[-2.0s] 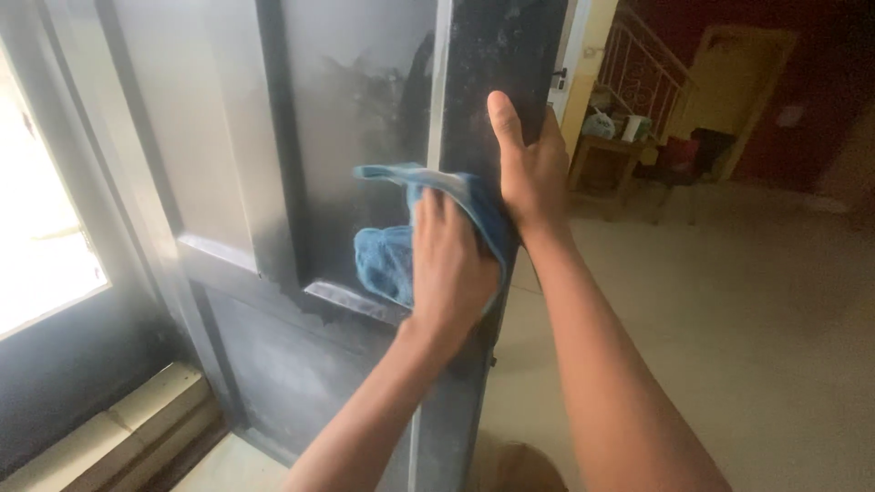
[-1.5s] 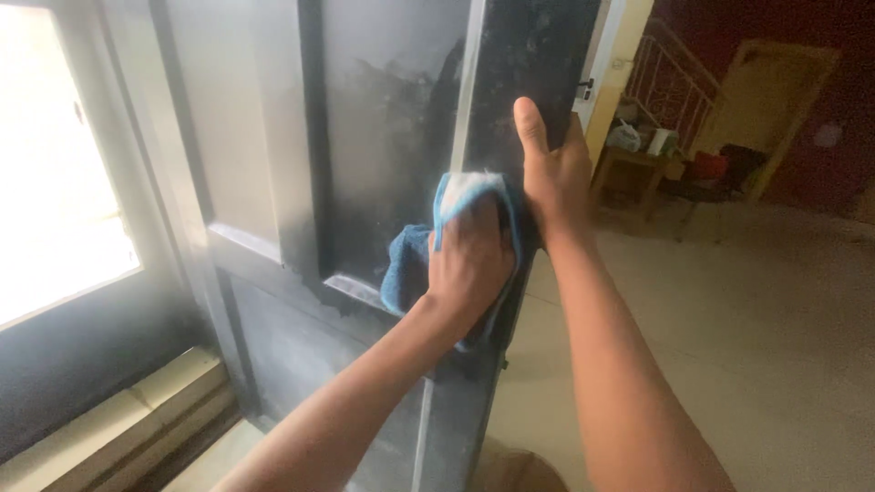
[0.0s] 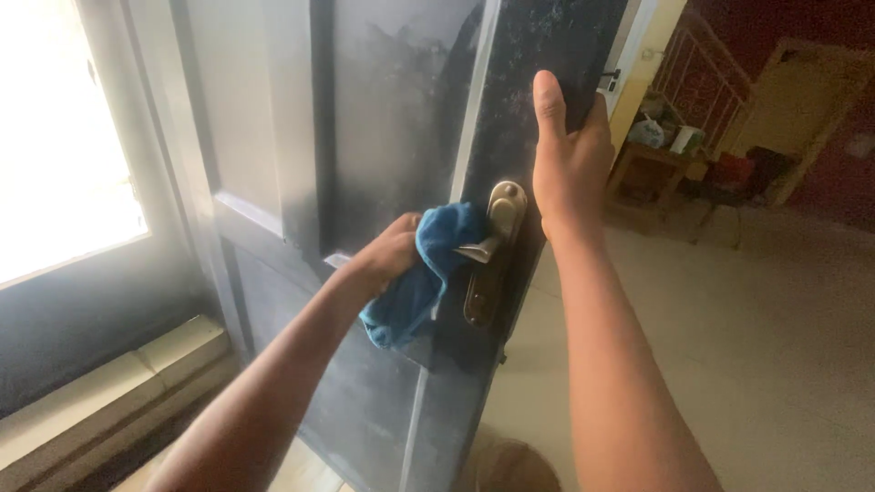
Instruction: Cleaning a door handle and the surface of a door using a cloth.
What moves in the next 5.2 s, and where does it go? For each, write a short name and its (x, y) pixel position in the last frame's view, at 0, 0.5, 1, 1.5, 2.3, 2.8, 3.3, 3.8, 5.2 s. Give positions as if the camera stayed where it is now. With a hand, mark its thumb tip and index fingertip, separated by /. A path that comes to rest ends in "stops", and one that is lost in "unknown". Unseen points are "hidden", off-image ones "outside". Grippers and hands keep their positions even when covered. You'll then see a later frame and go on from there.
blue cloth: (424, 269) (440, 254) (480, 255) (450, 222) (402, 201) (451, 255) (437, 216) (446, 243) (451, 245)
dark grey panelled door: (362, 219) (360, 218) (362, 216) (363, 215) (360, 208) (349, 217) (350, 222) (363, 218) (377, 231)
left hand: (445, 232)/(450, 249) (427, 227)/(435, 228) (500, 250)/(513, 250) (420, 193)/(439, 202) (384, 167)/(387, 179) (471, 240)/(480, 240) (446, 196)/(454, 199) (481, 243)/(484, 249) (481, 243)/(484, 248)
right hand: (546, 87)/(553, 93) (546, 84)/(568, 75) (550, 77)/(565, 78) (554, 71)/(575, 66) (571, 67)/(582, 60) (556, 76)/(587, 62) (555, 82)/(561, 79) (548, 85)/(552, 97) (554, 97)/(547, 97)

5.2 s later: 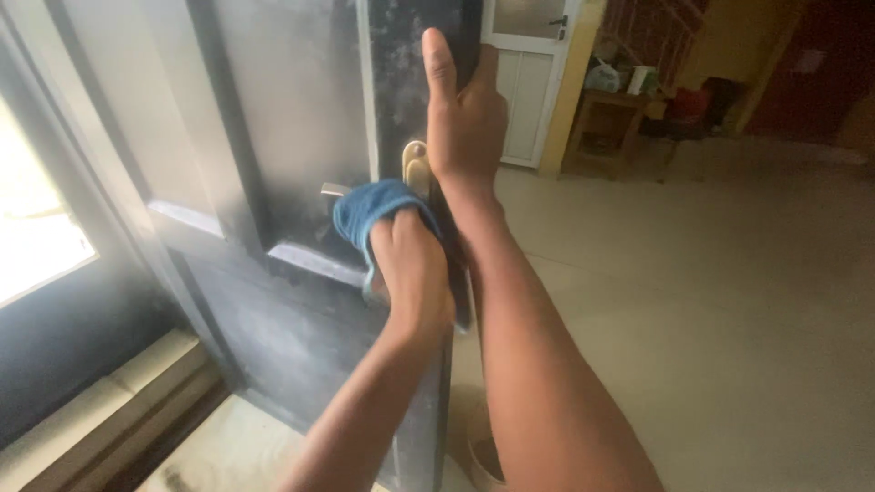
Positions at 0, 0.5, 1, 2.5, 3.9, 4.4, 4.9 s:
blue cloth: (376, 216) (358, 196) (353, 209) (358, 201) (358, 207) (350, 220) (322, 223)
dark grey panelled door: (290, 212) (278, 211) (276, 212) (271, 213) (274, 201) (264, 190) (265, 189)
left hand: (406, 210)/(410, 215) (343, 172)/(355, 167) (368, 191)/(377, 203) (327, 173)/(336, 171) (327, 170)/(337, 170) (421, 251)/(425, 224) (362, 251)/(364, 231)
right hand: (438, 47)/(447, 50) (431, 43)/(441, 53) (426, 50)/(445, 52) (421, 45)/(439, 52) (422, 37)/(442, 48) stops

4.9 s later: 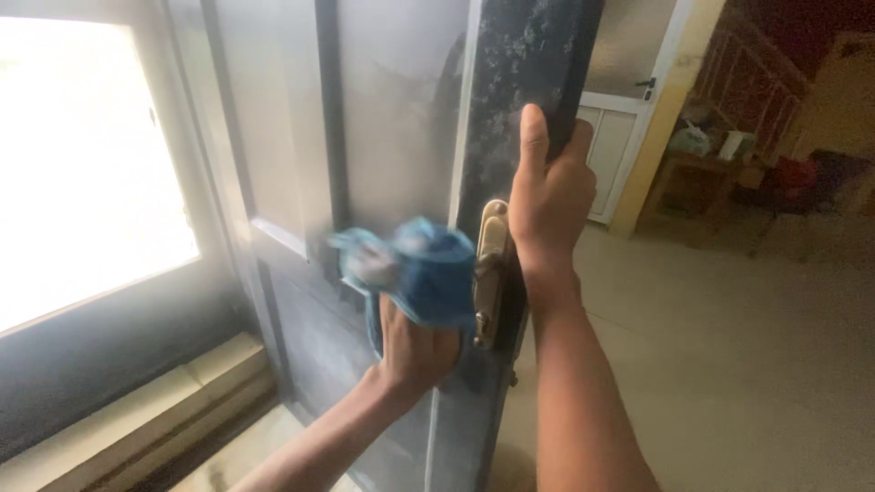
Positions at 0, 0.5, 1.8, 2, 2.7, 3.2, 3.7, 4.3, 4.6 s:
blue cloth: (417, 271) (449, 288) (415, 299) (446, 286) (425, 294) (428, 269) (426, 304) (441, 296) (442, 295)
left hand: (449, 300)/(454, 283) (474, 250)/(444, 255) (445, 239)/(438, 259) (452, 252)/(440, 265) (451, 238)/(447, 263) (430, 228)/(433, 230) (468, 237)/(438, 261) (449, 241)/(458, 243) (451, 257)/(443, 269)

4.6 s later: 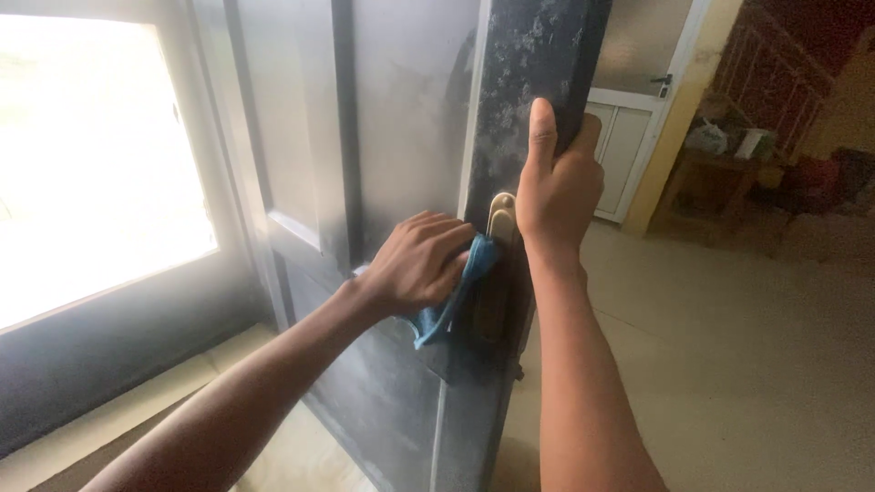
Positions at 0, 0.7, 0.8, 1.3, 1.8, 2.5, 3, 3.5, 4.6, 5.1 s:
blue cloth: (458, 287) (454, 296) (462, 291) (425, 301) (437, 129) (476, 121) (463, 184) (483, 48) (465, 265) (469, 216)
dark grey panelled door: (383, 230) (383, 231) (386, 232) (386, 232) (383, 231) (384, 236) (384, 235) (386, 230) (378, 223) (387, 208)
left hand: (468, 250)/(459, 262) (470, 231)/(464, 244) (474, 246)/(475, 260) (451, 210)/(458, 238) (495, 155)/(506, 118) (512, 156)/(514, 110) (507, 222)/(498, 203) (525, 84)/(527, 66) (484, 220)/(479, 216) (479, 231)/(492, 180)
right hand: (543, 111)/(552, 125) (543, 113)/(557, 123) (544, 113)/(555, 127) (544, 111)/(553, 127) (549, 111)/(564, 125) (550, 116)/(562, 130) (552, 112)/(565, 124) (549, 123)/(557, 134) (558, 136)/(591, 141) (471, 244)/(494, 192)

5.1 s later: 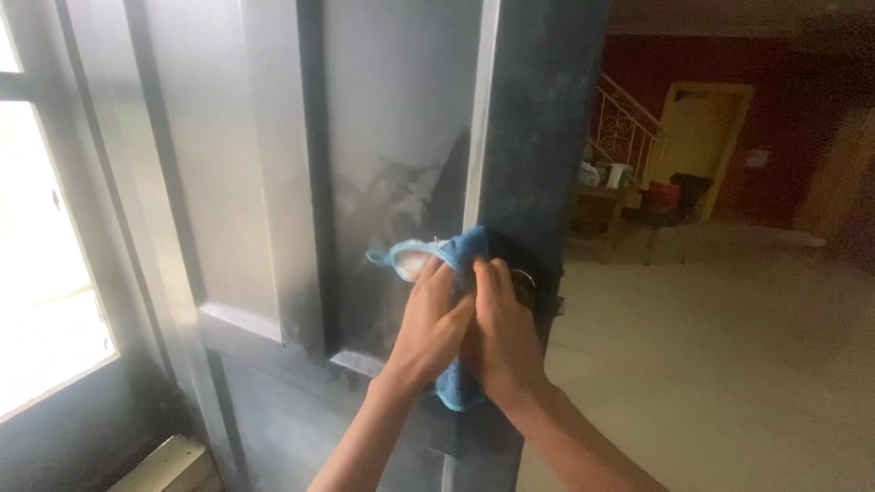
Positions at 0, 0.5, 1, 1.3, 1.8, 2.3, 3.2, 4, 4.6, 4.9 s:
blue cloth: (454, 280) (436, 268) (423, 226) (418, 220) (398, 245) (444, 247) (501, 249) (419, 273) (388, 317) (378, 222)
left hand: (466, 293)/(471, 245) (485, 321)/(465, 277) (492, 332)/(493, 307) (502, 338)/(481, 305) (505, 344)/(489, 307) (476, 320)/(465, 315) (458, 311)/(437, 272) (418, 323)/(402, 301) (406, 325)/(394, 306) (389, 234)/(373, 218)
right hand: (459, 305)/(474, 256) (449, 231)/(441, 217) (430, 222)/(393, 189) (431, 182)/(408, 152) (405, 269)/(383, 260) (456, 253)/(435, 235) (473, 270)/(524, 205) (432, 279)/(435, 230) (450, 287)/(457, 290) (455, 280)/(473, 299)

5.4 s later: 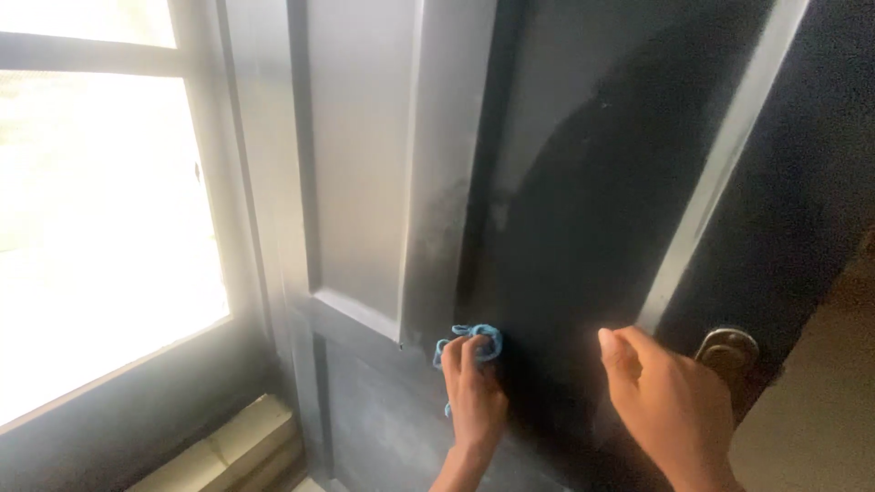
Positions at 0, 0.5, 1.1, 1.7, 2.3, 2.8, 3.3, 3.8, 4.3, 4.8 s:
blue cloth: (472, 348) (453, 361) (516, 383) (536, 424) (517, 412) (555, 434) (560, 436) (714, 478) (699, 469) (680, 487)
dark grey panelled door: (485, 290) (485, 290) (485, 290) (485, 290) (485, 290) (485, 290) (485, 290) (485, 290) (466, 311) (454, 306)
left hand: (485, 371)/(484, 339) (461, 367)/(452, 349) (483, 380)/(481, 347) (508, 419)/(515, 376) (624, 431)/(616, 422) (527, 429)/(538, 393) (525, 425)/(528, 386) (564, 460)/(554, 404) (627, 454)/(582, 404) (635, 463)/(575, 414)
right hand: (605, 335)/(617, 346) (627, 353)/(629, 342) (479, 419)/(495, 373) (519, 454)/(529, 428) (558, 462)/(590, 451) (551, 469)/(565, 432) (553, 470)/(565, 442) (708, 491)/(705, 480) (659, 478)/(669, 458) outside/(653, 472)

